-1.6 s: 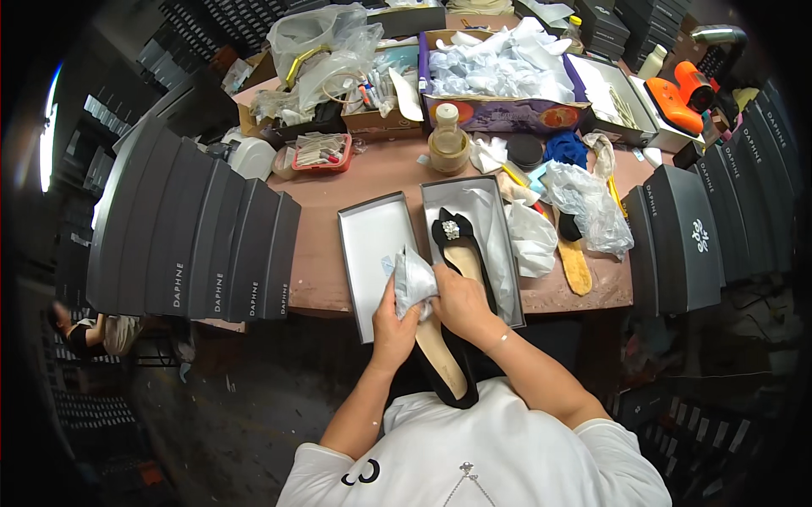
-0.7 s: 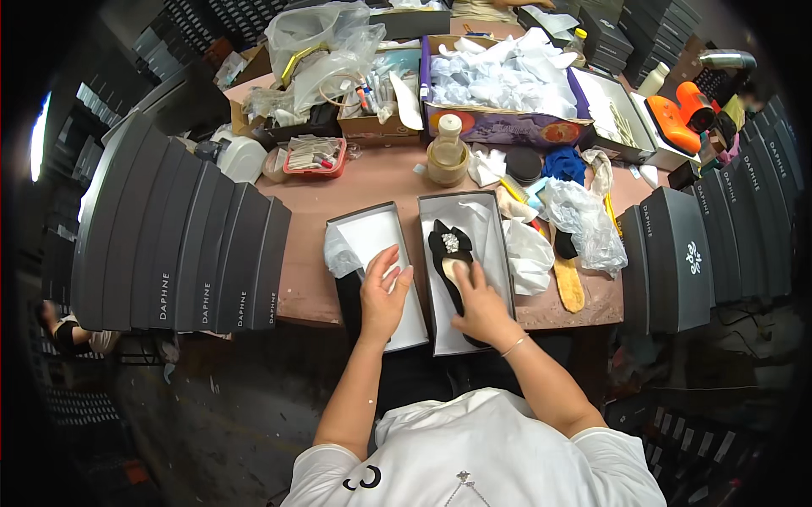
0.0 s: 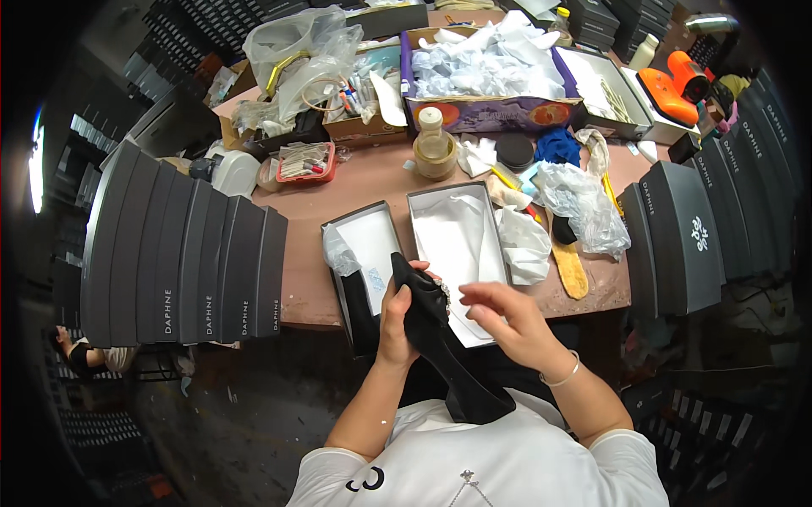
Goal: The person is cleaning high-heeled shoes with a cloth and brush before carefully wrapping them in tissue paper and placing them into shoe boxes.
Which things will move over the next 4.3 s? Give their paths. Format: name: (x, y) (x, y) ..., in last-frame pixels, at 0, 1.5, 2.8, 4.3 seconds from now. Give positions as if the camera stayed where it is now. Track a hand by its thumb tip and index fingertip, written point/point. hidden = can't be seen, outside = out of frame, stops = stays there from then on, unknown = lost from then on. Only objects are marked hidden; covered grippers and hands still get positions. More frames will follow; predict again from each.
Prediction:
black high-heeled shoe with jeweled bow: (440, 342) (467, 313) (464, 415) (469, 334)
translucent wrapping sheet: (582, 207) (627, 183) (626, 201) (626, 201)
small pink-handled thread snips: hidden hidden (501, 384) (478, 395)
left hand: (398, 285)/(425, 265) (427, 267)/(459, 267) (445, 431)/(461, 388) (467, 366)/(473, 340)
right hand: (473, 315)/(464, 289) (578, 215)/(578, 215) (496, 410)/(489, 374) (499, 415)/(505, 410)

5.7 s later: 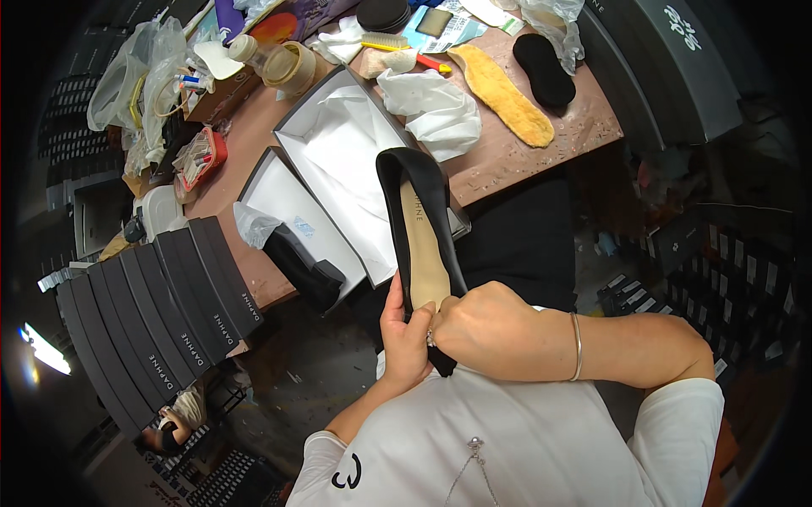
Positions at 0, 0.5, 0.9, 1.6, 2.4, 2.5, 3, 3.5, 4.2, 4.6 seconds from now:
black high-heeled shoe with jeweled bow: (421, 253) (404, 247) (440, 254) (317, 257) (396, 376) (395, 375) (401, 374) (404, 375) (405, 382) (403, 390)
small pink-handled thread snips: hidden (427, 327) (517, 137) (485, 214) (455, 277) (464, 280) (470, 306) (468, 308) (470, 312) (473, 210)
left hand: (427, 301)/(411, 265) (406, 293)/(407, 257) (425, 303)/(434, 258) (261, 262)/(297, 212) (439, 318)/(447, 283) (445, 318)/(455, 286) (449, 321)/(462, 290) (452, 325)/(460, 292) (448, 324)/(470, 297) (452, 326)/(467, 302)
right hand: (471, 340)/(462, 330) (463, 340)/(462, 317) (486, 166)/(499, 144) (444, 316)/(448, 242) (454, 317)/(448, 292) (463, 320)/(456, 296) (482, 315)/(494, 300) (504, 318)/(505, 314) (509, 327)/(503, 318) (494, 336)/(492, 330)

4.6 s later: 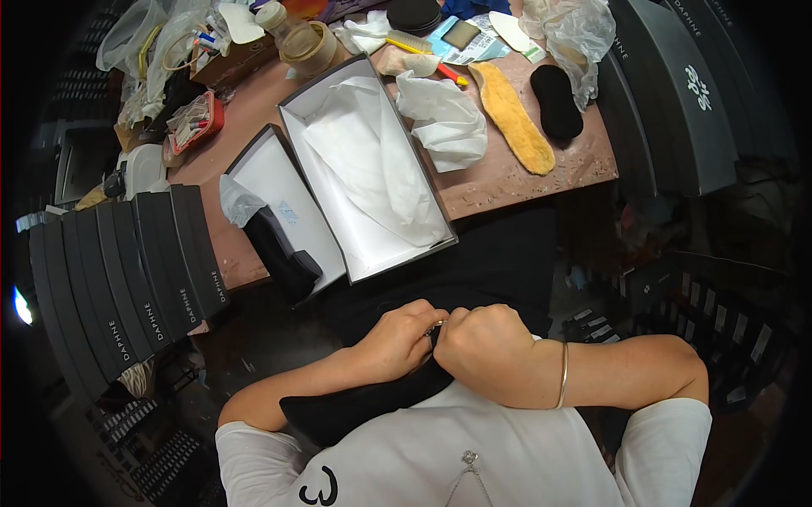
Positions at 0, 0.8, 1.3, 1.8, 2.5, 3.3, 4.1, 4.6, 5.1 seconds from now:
black high-heeled shoe with jeweled bow: (373, 395) (359, 362) (373, 161) stops
translucent wrapping sheet: (579, 38) (579, 38) (563, 14) (398, 300) (374, 218) (402, 216) (373, 194) (386, 242) (410, 226)
small pink-handled thread snips: (471, 224) (489, 73) (485, 58) stops
left hand: (427, 337)/(446, 315) (394, 340)/(416, 299) (325, 146)/(299, 104) (400, 316)/(399, 262) (266, 242)/(261, 233) (287, 250)/(290, 224) (369, 203)/(365, 181) (352, 237)/(342, 212) (312, 229)/(300, 211)
right hand: (471, 351)/(470, 345) (484, 89)/(498, 77) (571, 55)/(604, 23) (443, 336)/(422, 335) (522, 168)/(514, 150) (573, 192)/(559, 157) (391, 192)/(400, 195) (394, 232)/(401, 215) (611, 208)/(618, 208)

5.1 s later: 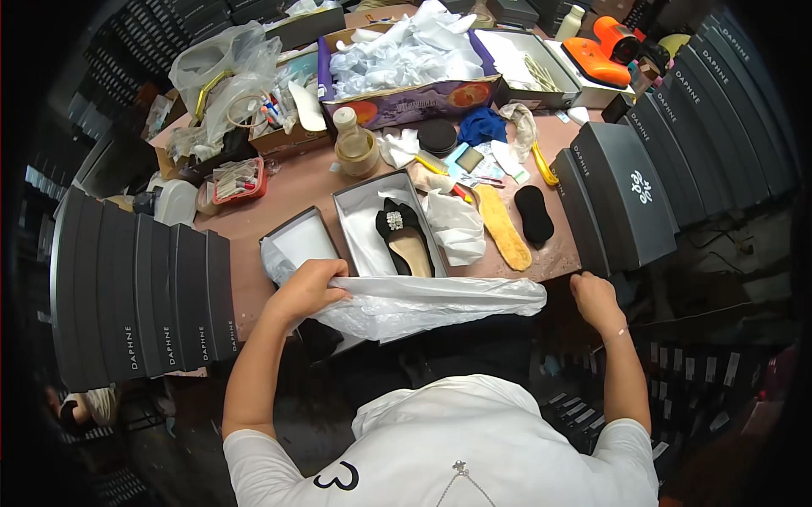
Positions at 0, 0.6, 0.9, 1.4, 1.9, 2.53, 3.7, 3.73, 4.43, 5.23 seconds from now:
black high-heeled shoe with jeweled bow: (407, 251) (407, 251) (389, 271) (386, 315) (432, 367) (436, 367) (398, 379) (396, 377) (398, 366) (417, 331)
translucent wrapping sheet: (425, 304) (477, 256) (456, 232) (468, 210) (394, 274) (429, 273) (422, 362) (420, 359) (406, 351) (404, 284)
left hand: (349, 297)/(341, 281) (378, 267)/(370, 253) (376, 254)/(380, 258) (379, 318)/(390, 300) (425, 308)/(431, 298) (442, 353)/(454, 322) (418, 341)/(422, 301) (417, 340)/(419, 300) (400, 345)/(399, 307) (382, 298)/(381, 257)
right hand: (573, 289)/(578, 289) (500, 265)/(500, 266) (450, 291)/(455, 282) (485, 249)/(489, 243) (461, 331)/(459, 319) (491, 289)/(477, 285) (442, 355)/(420, 338) (440, 358)/(420, 341) (455, 317)/(454, 308) (405, 329)/(405, 321)

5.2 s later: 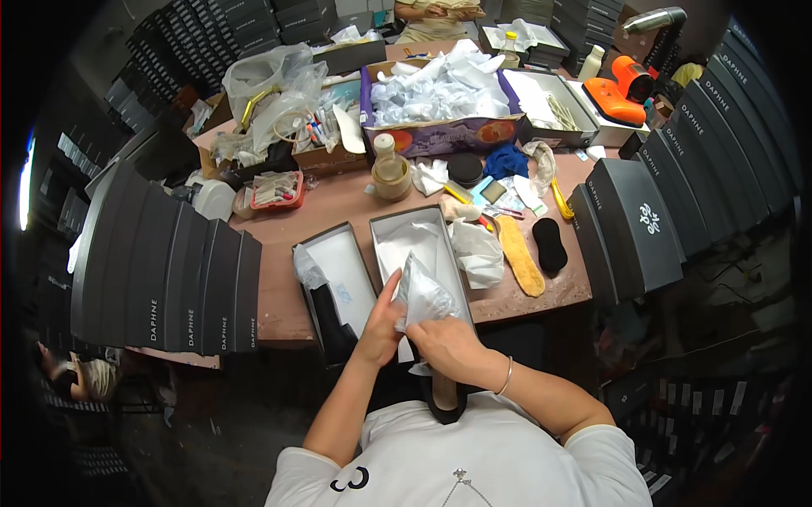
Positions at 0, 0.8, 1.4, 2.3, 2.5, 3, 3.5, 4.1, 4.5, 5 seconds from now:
black high-heeled shoe with jeweled bow: (434, 340) (422, 339) (428, 279) (555, 244) (544, 250) (548, 265) (526, 319) (467, 334) (454, 267) (518, 290)
translucent wrapping sheet: (425, 299) (401, 293) (389, 241) (535, 200) (526, 200) (530, 220) (481, 291) (427, 294) hidden hidden
white tissue shoe bag: (477, 253) (477, 253) (477, 253) (418, 325) (413, 262) (424, 244) (426, 241) (401, 256) (434, 252) (507, 274)
left hand: (405, 309)/(406, 274) (410, 313)/(386, 274) (410, 263)/(367, 224) (366, 302)/(381, 293) (391, 181)/(398, 169) (442, 305)/(435, 285) (396, 250)/(396, 247) (375, 273)/(372, 259) (446, 336)/(463, 324) (478, 352)/(470, 322)
right hand: (423, 340)/(423, 332) (419, 310)/(419, 288) (459, 353)/(462, 296) (589, 298)/(546, 289) (584, 301)/(539, 292) (588, 312)/(547, 307) (581, 360)/(539, 332) (507, 365)/(488, 340) (453, 299)/(448, 281) (531, 313)/(522, 286)

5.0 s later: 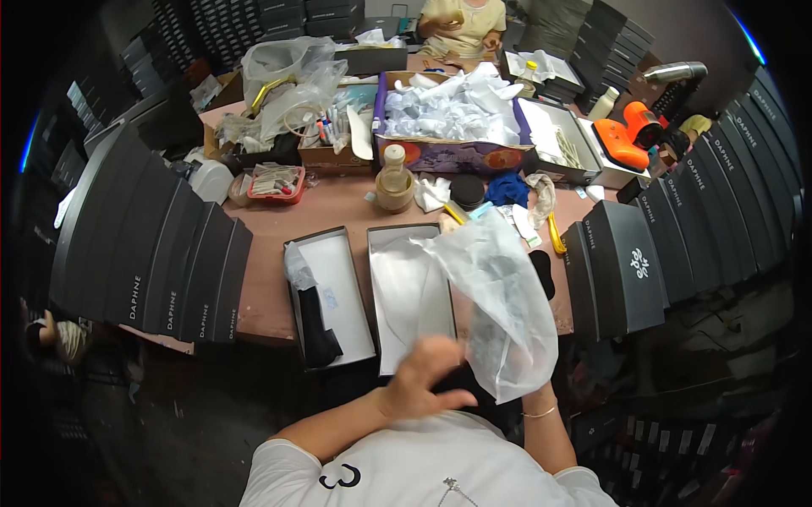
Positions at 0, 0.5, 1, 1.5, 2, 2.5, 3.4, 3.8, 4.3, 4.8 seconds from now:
black high-heeled shoe with wrapped toe: (311, 307) (311, 307) (311, 307) (311, 307) (311, 307) (311, 307) (311, 307) (319, 305) (336, 288) (354, 303)
black high-heeled shoe with jeweled bow: (507, 317) (488, 305) (507, 269) (487, 262) stops
white tissue shoe bag: (499, 300) (481, 292) (505, 263) (487, 255) stops
white tissue shoe bag: (411, 292) (411, 292) (414, 280) (396, 272) (323, 275) (317, 278) (286, 320) (229, 302) (233, 270) (262, 287)
left hand: (464, 374)/(460, 345) (437, 329)/(443, 315) (439, 333)/(430, 306) (355, 226)/(379, 228) (346, 325)/(323, 293) (333, 319)/(311, 292) (271, 305)/(261, 287) (208, 302)/(203, 299) (222, 230)/(215, 219) (303, 300)/(310, 278)
right hand: (516, 340)/(510, 313) (471, 356)/(485, 326) (494, 311)/(495, 295) (417, 283)/(420, 263) (334, 261)/(356, 282) (327, 280)/(349, 285) (320, 282)/(329, 275) (331, 377)/(317, 339) (341, 340)/(341, 307) (413, 309)/(378, 303)

